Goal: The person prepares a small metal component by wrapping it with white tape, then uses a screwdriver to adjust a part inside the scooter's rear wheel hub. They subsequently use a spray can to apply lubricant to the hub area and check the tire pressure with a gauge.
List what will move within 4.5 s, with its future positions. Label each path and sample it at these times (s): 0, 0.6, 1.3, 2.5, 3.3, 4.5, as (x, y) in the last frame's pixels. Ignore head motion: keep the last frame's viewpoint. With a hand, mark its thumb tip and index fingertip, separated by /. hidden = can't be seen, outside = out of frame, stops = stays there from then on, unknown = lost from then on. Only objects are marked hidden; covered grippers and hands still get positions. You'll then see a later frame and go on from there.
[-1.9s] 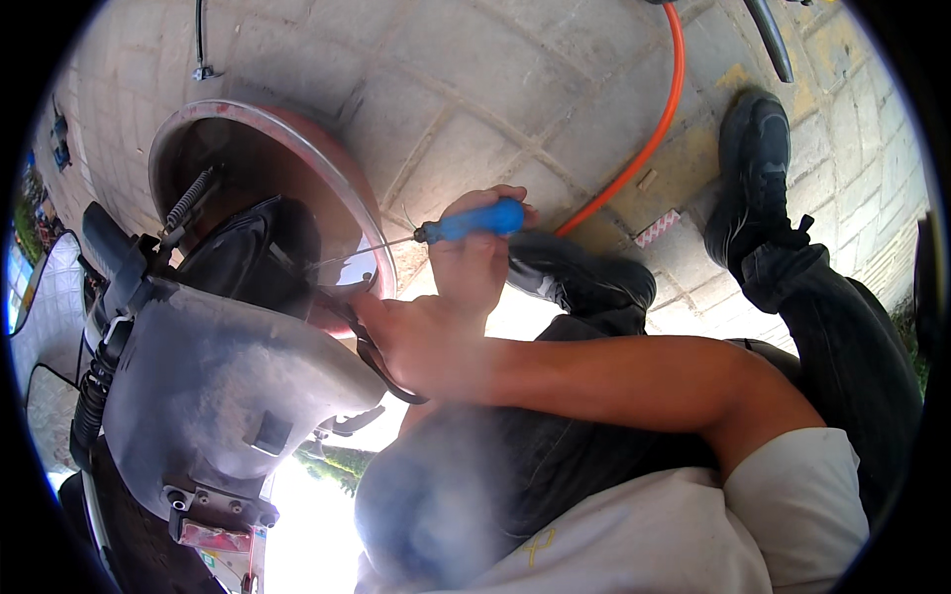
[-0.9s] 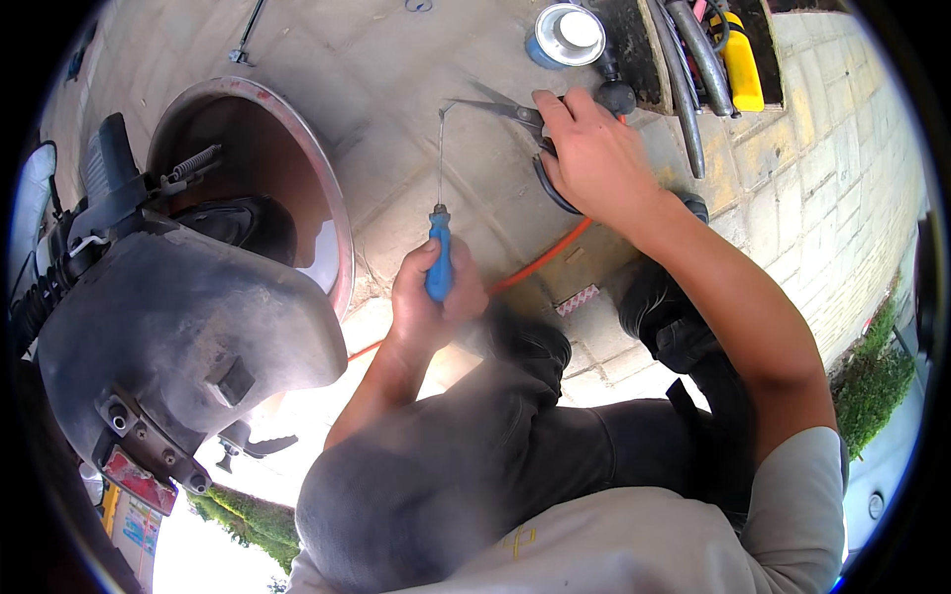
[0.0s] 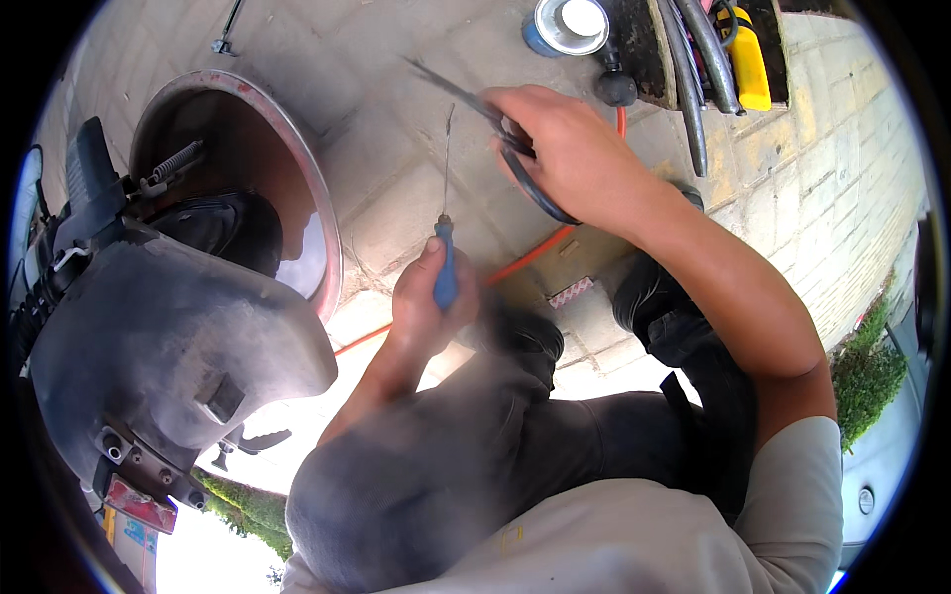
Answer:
blue-handled screwdriver tool: (444, 238) (432, 242) (447, 291) (457, 228) (515, 182) outside
black-handled scissors: (505, 131) (527, 125) (557, 174) (598, 116) (572, 181) outside
left hand: (424, 234)/(457, 267) (410, 252)/(450, 286) (436, 288)/(465, 328) (467, 241)/(462, 277) (525, 208)/(552, 165) (409, 248)/(426, 222)
right hand: (500, 137)/(503, 111) (567, 132)/(563, 116) (546, 232)/(545, 226) (636, 144)/(632, 123) (564, 250)/(558, 183) outside

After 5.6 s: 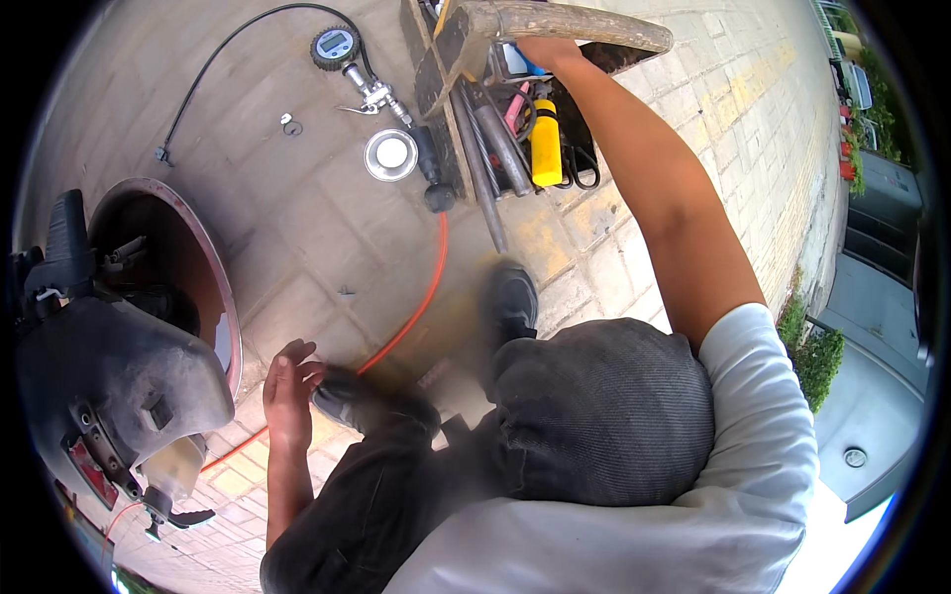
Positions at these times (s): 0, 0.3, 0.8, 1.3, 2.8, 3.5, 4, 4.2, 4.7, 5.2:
blue can with white cap: (391, 154) (391, 154) (391, 154) (391, 154) (391, 154) (391, 154) (391, 154) (391, 154) (391, 154) (369, 345)
small box with dirty tan lid: (514, 61) (514, 61) (514, 61) (514, 61) (546, 60) (522, 62) stops
left hand: (283, 355)/(301, 341) (281, 362)/(297, 346) (284, 359)/(303, 346) (288, 355)/(307, 343) (292, 350)/(312, 337) (293, 349)/(312, 337) (287, 356)/(306, 344) (304, 344)/(322, 335) (321, 363)/(319, 340) (389, 387)/(347, 321)
right hand: (514, 29)/(522, 19) (509, 59)/(531, 52) (516, 54)/(522, 53) (534, 69)/(546, 60) (549, 71)/(543, 62) (526, 69)/(526, 57) (548, 85)/(540, 76) (504, 182)/(510, 180) (400, 199)/(367, 138) (362, 329)/(361, 289)

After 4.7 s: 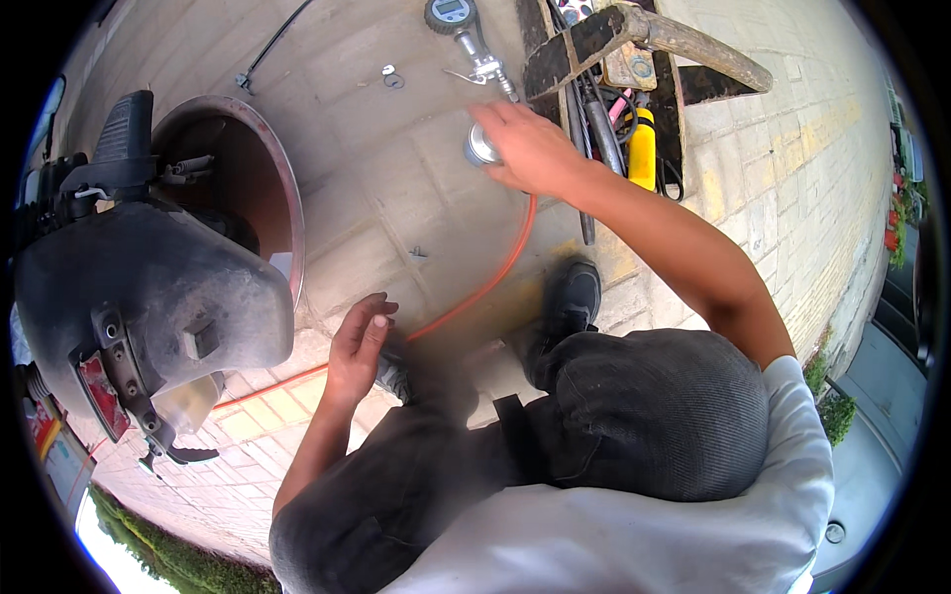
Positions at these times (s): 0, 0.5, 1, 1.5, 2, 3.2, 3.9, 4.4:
blue can with white cap: (483, 144) (445, 308) (435, 282) (440, 294) (441, 296) (632, 62) (634, 53) (635, 47)
left hand: (384, 319)/(382, 297) (456, 355)/(425, 281) (429, 323)/(393, 262) (437, 333)/(401, 267) (441, 340)/(408, 276) (401, 321)/(393, 297) (294, 411)/(293, 401) (307, 424)/(315, 415)
right hand: (495, 173)/(475, 106) (450, 289)/(450, 251) (432, 240)/(444, 247) (440, 241)/(460, 260) (443, 245)/(456, 258) (659, 59)/(679, 55) (324, 45)/(320, 44) (275, 75)/(271, 74)

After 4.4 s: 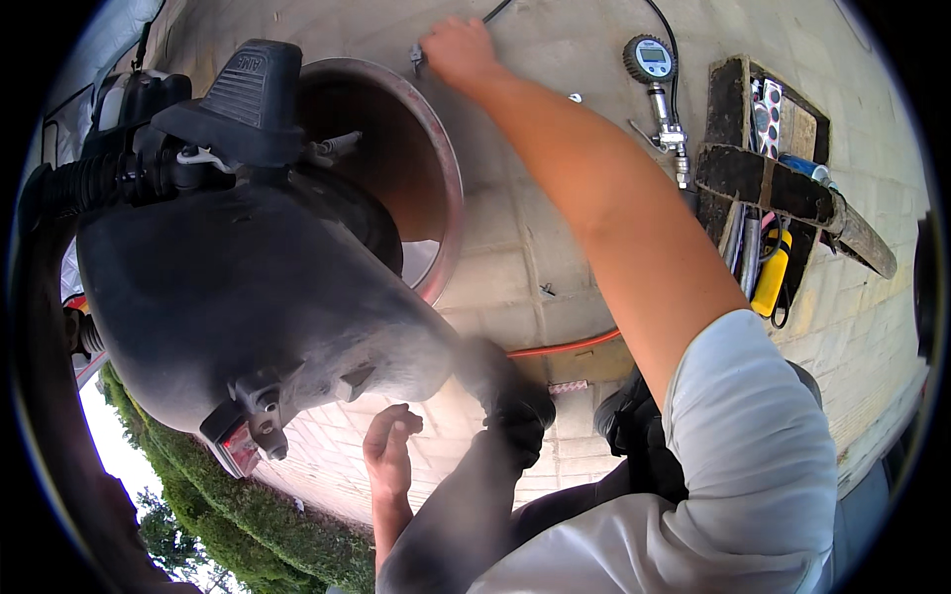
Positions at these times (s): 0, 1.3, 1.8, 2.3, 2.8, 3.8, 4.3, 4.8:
digital tire pressure gauge with hose: (667, 134) (671, 136) (576, 155) stops
left hand: (397, 420)/(404, 409) (337, 334)/(351, 294) (347, 335)/(350, 297) (363, 339)/(352, 302) (373, 340)/(371, 298) (372, 336)/(374, 301) (335, 328)/(367, 294) (328, 321)/(417, 295)
right hand: (440, 50)/(434, 46) (458, 190)/(427, 175) (452, 209)/(423, 234) (433, 203)/(414, 227) (384, 200)/(375, 196) (384, 226)/(388, 233) (370, 222)/(379, 206) (361, 231)/(353, 204)

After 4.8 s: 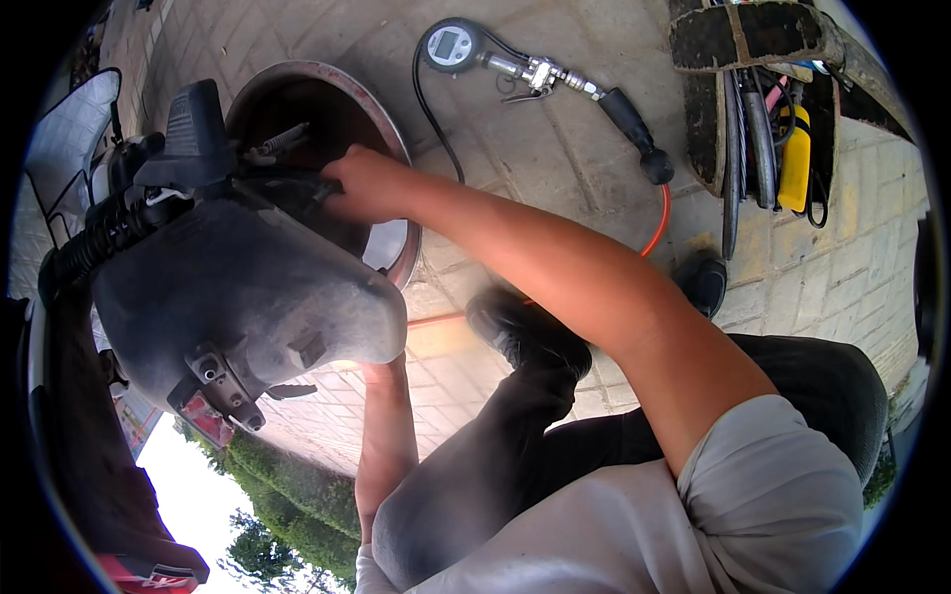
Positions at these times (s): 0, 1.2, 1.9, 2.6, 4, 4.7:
digital tire pressure gauge with hose: (536, 73) (538, 75) (519, 65) hidden hidden (516, 67)
left hand: (327, 302)/(410, 259) (337, 299)/(336, 262) (354, 280)/(339, 256) (340, 285)/(337, 256) (346, 286)/(338, 253) (349, 284)/(340, 254)
right hand: (331, 210)/(323, 187) (335, 202)/(338, 186) (508, 92)/(518, 51) unknown

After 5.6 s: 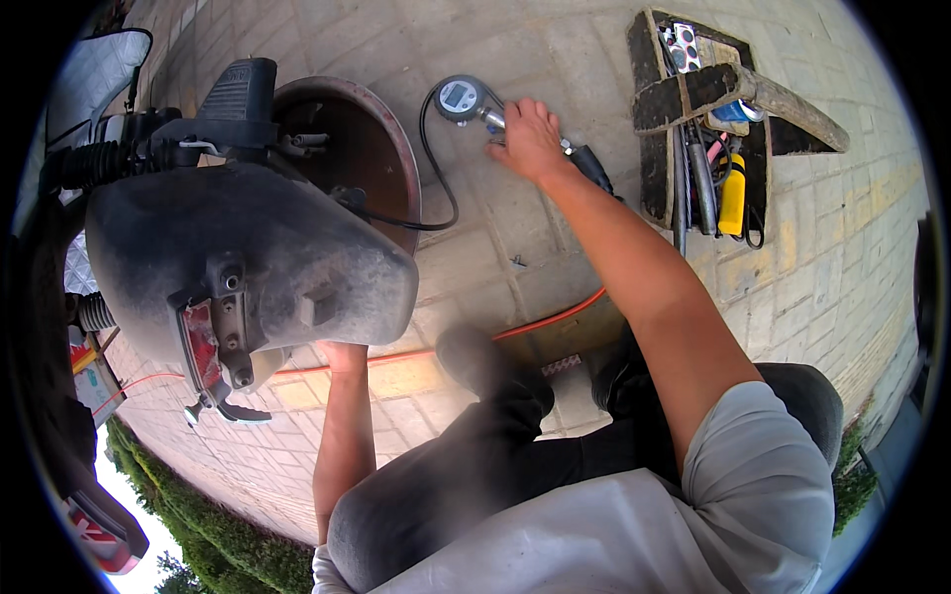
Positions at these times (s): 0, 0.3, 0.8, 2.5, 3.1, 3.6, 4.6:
digital tire pressure gauge with hose: (505, 126) (504, 126) (507, 126) (530, 132) (530, 132) (517, 142) (661, 167)
left hand: (306, 304)/(318, 273) (320, 302)/(318, 275) (316, 299)/(320, 277) (320, 298)/(338, 267) (325, 304)/(322, 280) (321, 311)/(323, 282) (525, 296)/(510, 262)
right hand: (493, 148)/(508, 115) (494, 146)/(507, 113) (493, 131)/(508, 115) (361, 209)/(336, 198) (360, 198)/(330, 196) (440, 129)/(417, 124) (783, 467)/(811, 423)

